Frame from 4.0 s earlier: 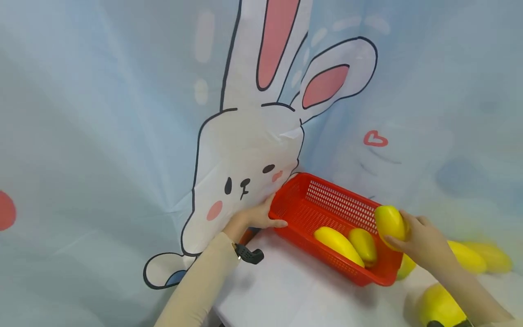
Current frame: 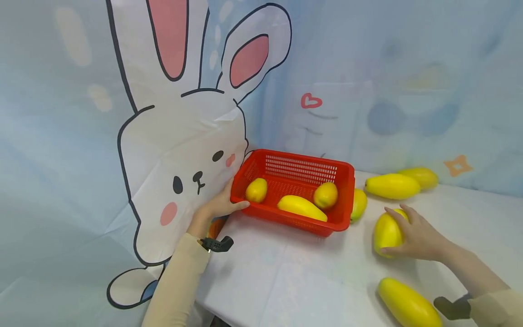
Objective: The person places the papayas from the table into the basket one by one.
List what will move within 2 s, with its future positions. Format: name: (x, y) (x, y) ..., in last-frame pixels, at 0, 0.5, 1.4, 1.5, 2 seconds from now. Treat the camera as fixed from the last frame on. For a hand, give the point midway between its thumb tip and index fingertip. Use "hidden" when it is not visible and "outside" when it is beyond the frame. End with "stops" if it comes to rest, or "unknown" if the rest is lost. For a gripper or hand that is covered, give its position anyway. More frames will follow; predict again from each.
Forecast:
plump yellow papaya: (391, 233) (388, 232) (386, 205) (381, 201) hidden
right hand: (394, 226) (392, 229) (394, 202) (388, 198) unknown

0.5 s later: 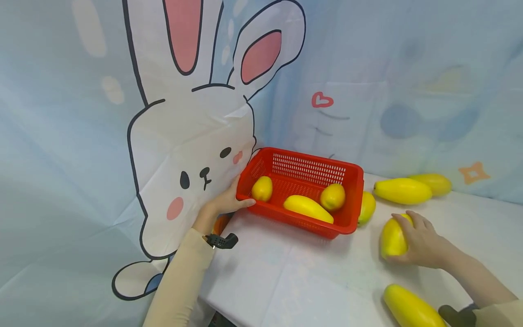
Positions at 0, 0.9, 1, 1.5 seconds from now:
plump yellow papaya: (396, 238) (396, 211) (391, 206) hidden
right hand: (400, 235) (404, 207) (399, 203) unknown

